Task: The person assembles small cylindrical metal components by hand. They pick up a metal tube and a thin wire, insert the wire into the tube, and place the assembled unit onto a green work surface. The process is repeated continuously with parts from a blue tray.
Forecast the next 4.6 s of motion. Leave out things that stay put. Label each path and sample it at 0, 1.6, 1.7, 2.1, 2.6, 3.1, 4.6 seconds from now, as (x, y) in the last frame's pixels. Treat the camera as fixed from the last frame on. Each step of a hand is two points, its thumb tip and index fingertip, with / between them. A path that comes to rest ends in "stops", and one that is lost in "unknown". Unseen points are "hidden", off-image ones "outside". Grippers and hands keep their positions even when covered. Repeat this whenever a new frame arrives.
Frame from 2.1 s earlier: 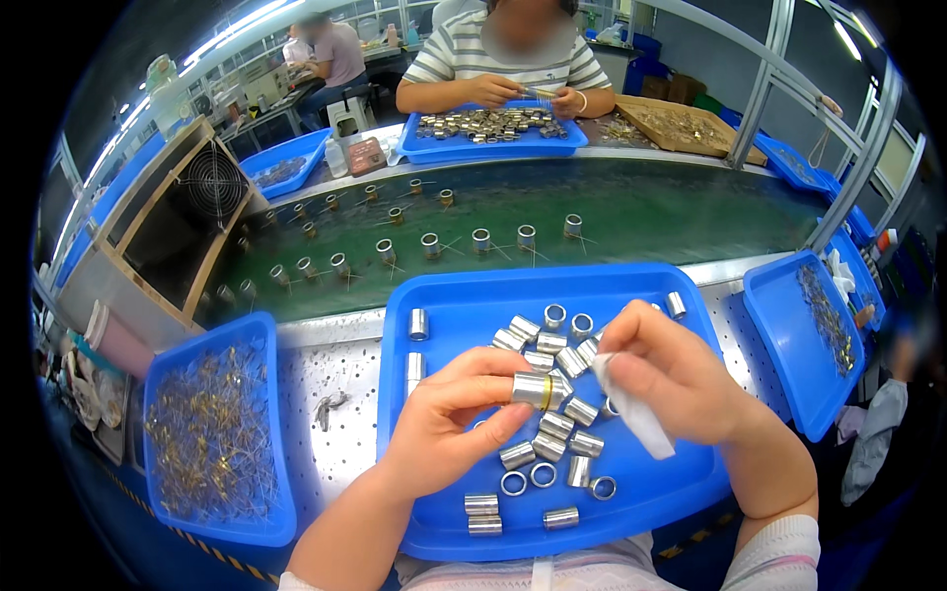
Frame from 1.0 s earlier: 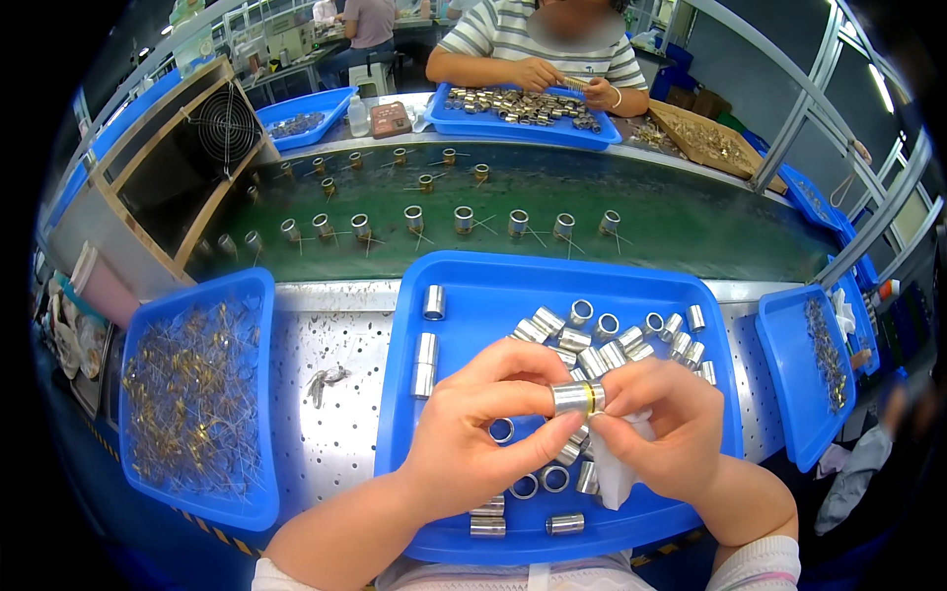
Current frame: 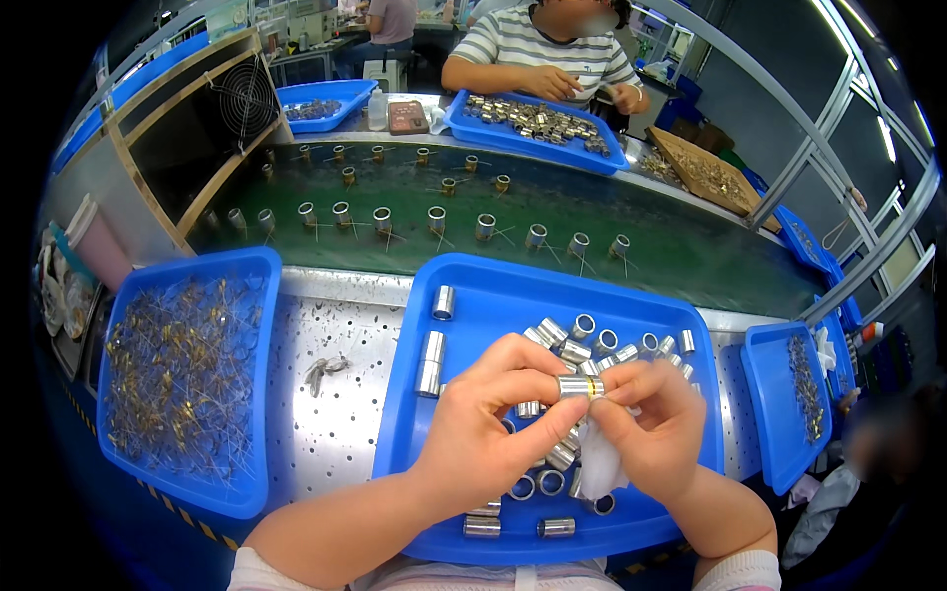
white wiping cloth: (599, 458) (626, 447) (626, 447) (607, 455) (635, 460) (632, 465) (632, 480)
silver metal tube: (574, 387) (575, 390) (575, 390) (580, 399) (593, 422) stops
metal cap with thin wires: (596, 387) (597, 396) (597, 396) (603, 396) (608, 408) (607, 409) (618, 422)
left hand: (569, 414)/(573, 403) (571, 409)/(577, 399) (571, 412)/(576, 401) (578, 430)/(582, 414) (569, 451)/(574, 433) (567, 449)/(573, 435) (584, 456)/(589, 427)
right hand: (590, 414)/(615, 400) (607, 394)/(607, 384) (607, 398)/(607, 386) (596, 425)/(616, 407) (608, 411)/(621, 398) (607, 421)/(621, 403) (608, 444)/(639, 429)

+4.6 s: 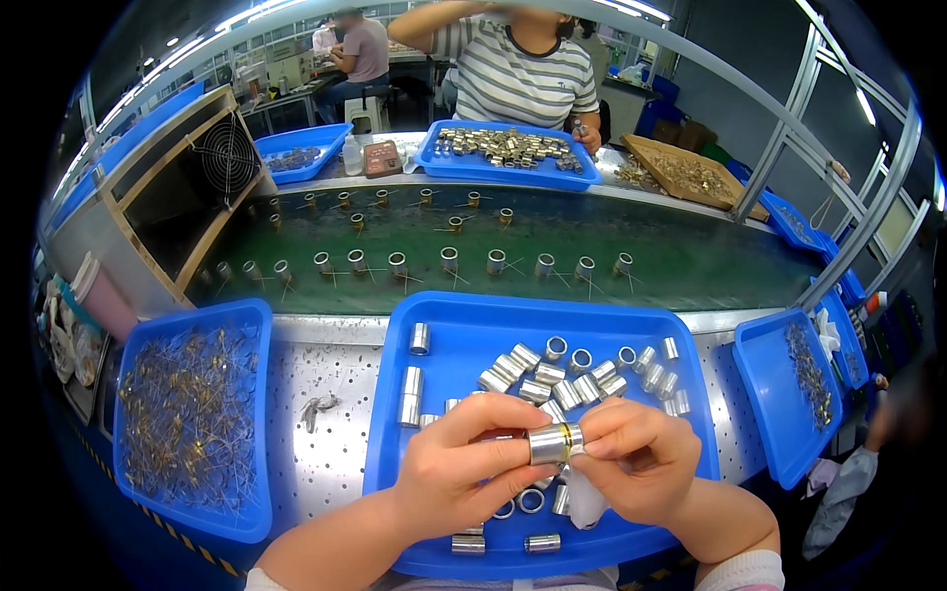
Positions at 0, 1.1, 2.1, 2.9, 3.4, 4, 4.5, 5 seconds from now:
white wiping cloth: (584, 496) (656, 437) (722, 393) stops
silver metal tube: (547, 445) (534, 421) (545, 449) (558, 403) (557, 409) (558, 424) (550, 422) (547, 420)
metal cap with thin wires: (574, 440) (561, 420) (534, 471) (533, 410) (532, 409) (533, 423) (525, 422) (522, 422)
left hand: (547, 474)/(546, 447) (534, 448)/(531, 427) (523, 426)/(533, 391) (521, 432)/(521, 383) (525, 431)/(525, 386) (533, 446)/(536, 401) (528, 445)/(530, 398) (521, 443)/(525, 398)
right hand: (567, 462)/(592, 447) (655, 352)/(636, 370) (566, 446)/(552, 429) (561, 432)/(566, 406) (555, 437)/(563, 412) (550, 446)/(563, 426) stops

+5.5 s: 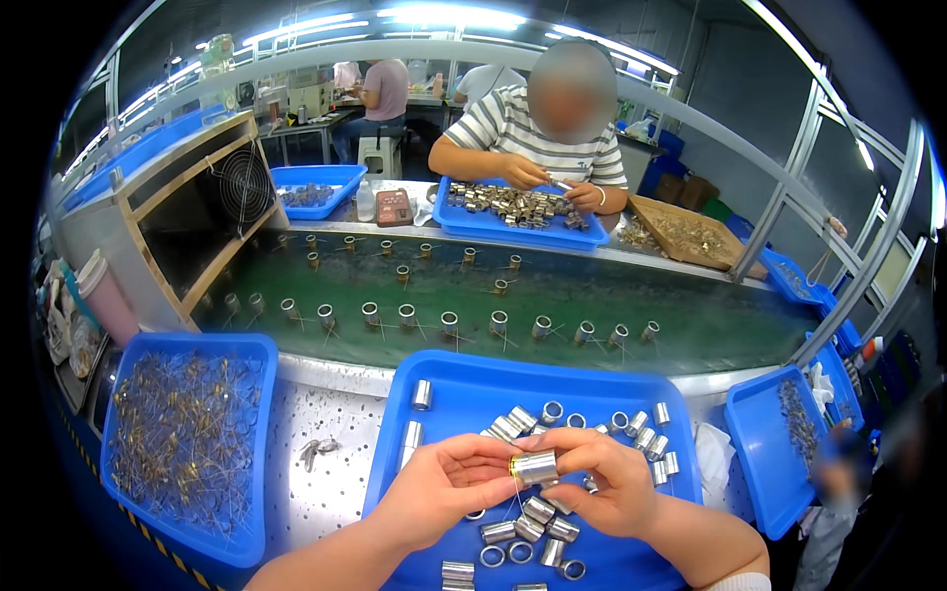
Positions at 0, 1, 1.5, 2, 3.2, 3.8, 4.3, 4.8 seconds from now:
metal cap with thin wires: (513, 468) (515, 448) hidden hidden hidden hidden hidden hidden
silver metal tube: (650, 331) (650, 331) (650, 331) (696, 340) (542, 462) (551, 469) (546, 473) (546, 485)
metal cap with thin wires: hidden hidden hidden hidden (530, 465) (534, 477) (533, 480) (538, 490)
left hand: (515, 485)/(518, 453) (500, 477)/(503, 431) (210, 420)/(210, 394) (299, 472)/(302, 464) (526, 484)/(521, 453) (527, 492)/(526, 457) (533, 502)/(536, 460) (535, 514)/(543, 464)
right hand: (554, 481)/(562, 472) (517, 507)/(500, 452) (574, 487)/(556, 452) (693, 343)/(690, 334) (557, 483)/(555, 465) (556, 499)/(564, 481) (552, 502)/(562, 482) (550, 510)/(568, 495)

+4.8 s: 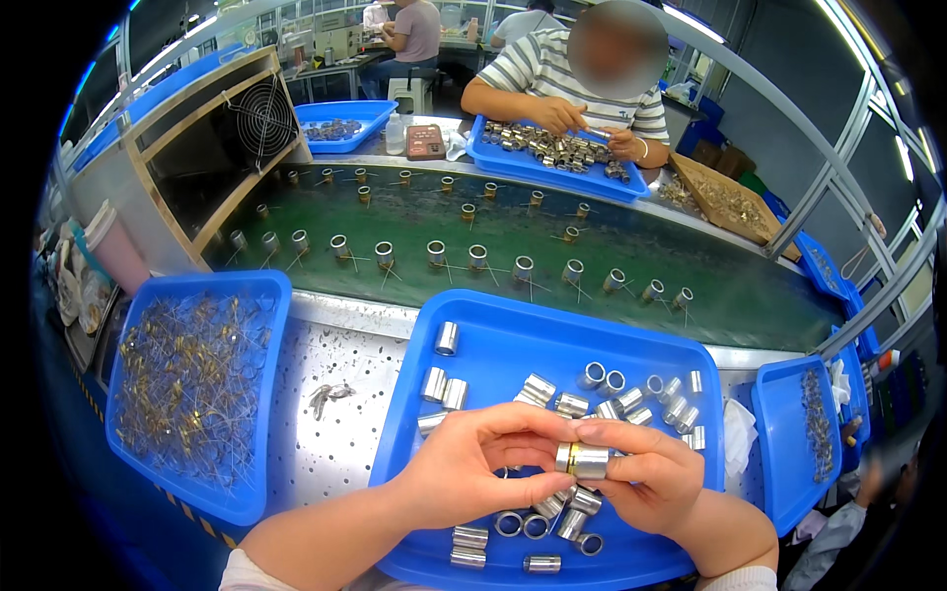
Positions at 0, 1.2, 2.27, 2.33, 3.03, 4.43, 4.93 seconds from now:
silver metal tube: (590, 461) (580, 444) hidden hidden hidden hidden hidden
metal cap with thin wires: (565, 457) (480, 432) hidden hidden hidden hidden hidden
silver metal tube: (682, 298) (682, 298) (608, 384) (588, 408) (582, 435) (563, 429) hidden
metal cap with thin wires: hidden hidden (587, 392) (564, 416) (558, 434) (520, 405) hidden
silver metal tube: (653, 291) (653, 291) (653, 291) (653, 291) (653, 291) (653, 291) (679, 297)
left hand: (561, 485)/(574, 428) (465, 449)/(470, 399) (542, 415)/(549, 388) (541, 422)/(547, 400) (548, 457)/(550, 413) (518, 434)/(514, 381) (196, 359)/(194, 326)
right hand: (575, 480)/(598, 466) (608, 423)/(611, 410) (612, 412)/(610, 395) (593, 434)/(592, 414) (578, 461)/(586, 441) (572, 438)/(581, 412) (681, 297)/(685, 293)

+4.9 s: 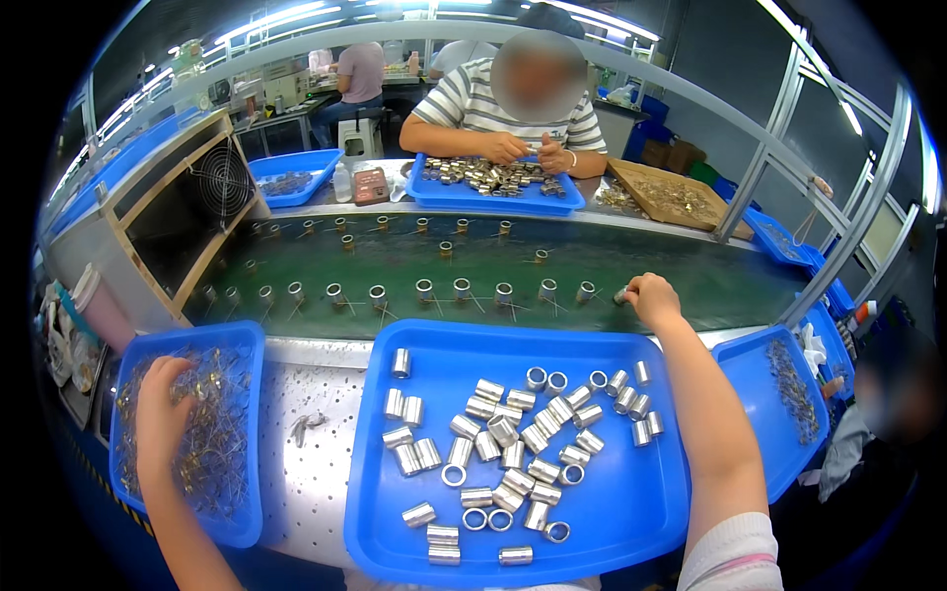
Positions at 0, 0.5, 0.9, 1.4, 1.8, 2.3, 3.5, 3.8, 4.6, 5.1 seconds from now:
silver metal tube: (623, 295) (536, 371) (508, 432) (515, 436) (512, 442) (511, 437) (514, 436) (517, 440) (513, 449) (510, 448)
metal cap with thin wires: hidden (518, 381) (489, 437) (495, 437) (493, 442) (492, 437) (493, 439) stops
left hand: (190, 403)/(186, 374) (486, 417)/(484, 375) (483, 460)/(479, 422) (488, 456)/(488, 420) (485, 462)/(486, 423) (486, 457)/(487, 418) (491, 461)/(494, 418) (489, 461)/(497, 420) (487, 459)/(499, 427) (485, 454)/(497, 430)
right hand: (626, 295)/(630, 291) (548, 390)/(544, 375) (522, 446)/(516, 431) (519, 459)/(530, 443) (512, 470)/(527, 453) (512, 461)/(527, 448) (512, 460)/(521, 440) (512, 463)/(527, 447) (516, 464)/(521, 448) (513, 465)/(519, 450)

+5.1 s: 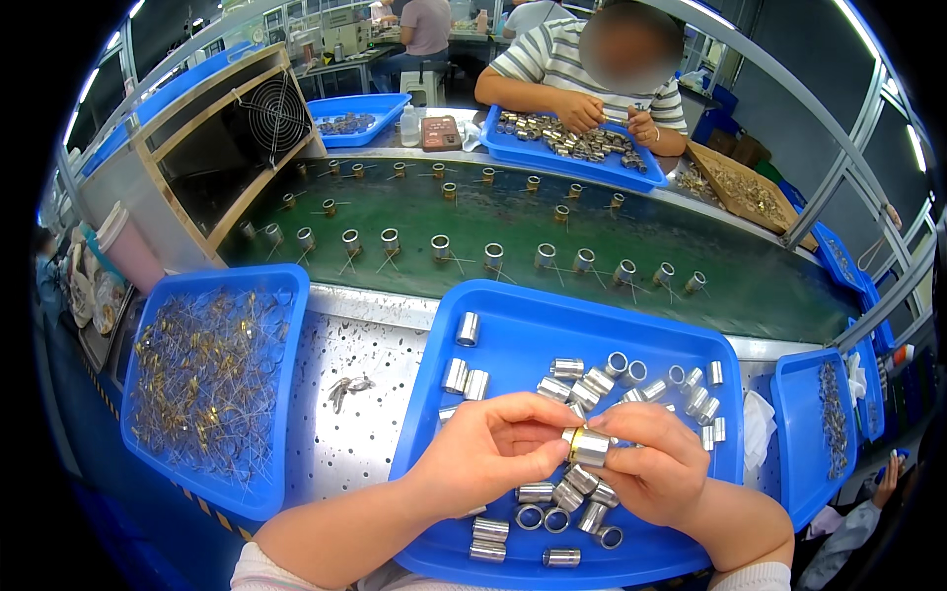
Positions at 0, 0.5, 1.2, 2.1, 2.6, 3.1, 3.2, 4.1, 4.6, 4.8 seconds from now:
metal cap with thin wires: (570, 442) (568, 444) (572, 451) (482, 422) hidden hidden hidden hidden hidden hidden
silver metal tube with wired cap: (695, 282) (695, 282) (695, 282) (695, 282) (715, 268) (630, 380) (615, 405) (602, 446) (603, 460) (607, 454)
left hand: (560, 450)/(576, 423) (558, 461)/(575, 424) (573, 475)/(581, 425) (481, 456)/(477, 401) (188, 345)/(181, 310) (591, 410)/(581, 369) (594, 429)/(589, 392) (576, 480)/(584, 423) (582, 486)/(595, 434) (580, 483)/(590, 428)
right hand: (586, 465)/(601, 452) (586, 465)/(601, 452) (587, 472)/(609, 456) (671, 328)/(674, 326) (713, 272)/(716, 271) (639, 403)/(626, 389) (623, 431)/(616, 412) (603, 476)/(616, 454) stops

